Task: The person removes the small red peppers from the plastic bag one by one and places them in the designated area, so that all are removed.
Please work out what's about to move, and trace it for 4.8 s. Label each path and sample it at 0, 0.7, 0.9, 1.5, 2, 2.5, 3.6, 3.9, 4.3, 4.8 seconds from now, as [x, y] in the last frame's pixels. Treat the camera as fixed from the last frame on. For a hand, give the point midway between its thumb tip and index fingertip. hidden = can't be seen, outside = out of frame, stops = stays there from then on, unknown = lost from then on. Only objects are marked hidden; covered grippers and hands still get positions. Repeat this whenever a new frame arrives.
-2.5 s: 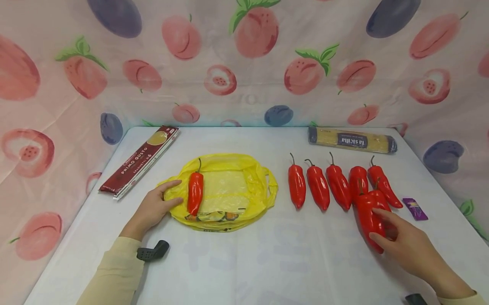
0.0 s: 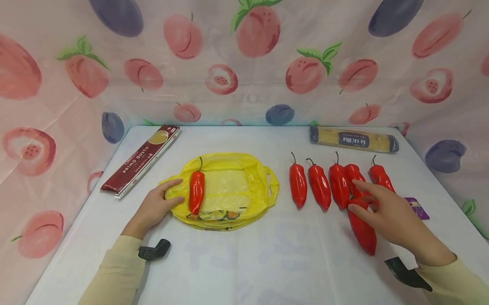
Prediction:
red pepper: [196, 191] [196, 191] [196, 191] [196, 191] [196, 191] [196, 192] [202, 191] [208, 186] [214, 179] [239, 178]
right hand: [350, 196] [307, 181] [292, 180] [240, 182] [207, 187] [197, 192] [196, 194] [202, 187] [210, 179] [236, 179]

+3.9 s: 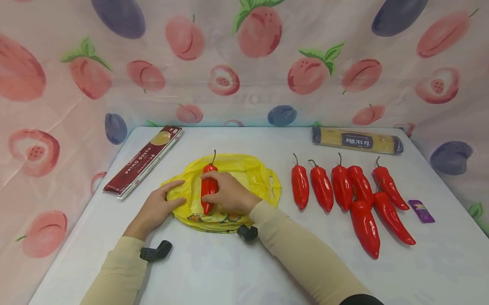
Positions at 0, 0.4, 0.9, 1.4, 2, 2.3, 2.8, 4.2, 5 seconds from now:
red pepper: [209, 187] [216, 180] [240, 179] [273, 182] [309, 185] [323, 189] [341, 200] [341, 217] [325, 216]
right hand: [203, 188] [212, 180] [238, 180] [269, 183] [305, 186] [320, 189] [336, 199] [338, 215] [336, 209]

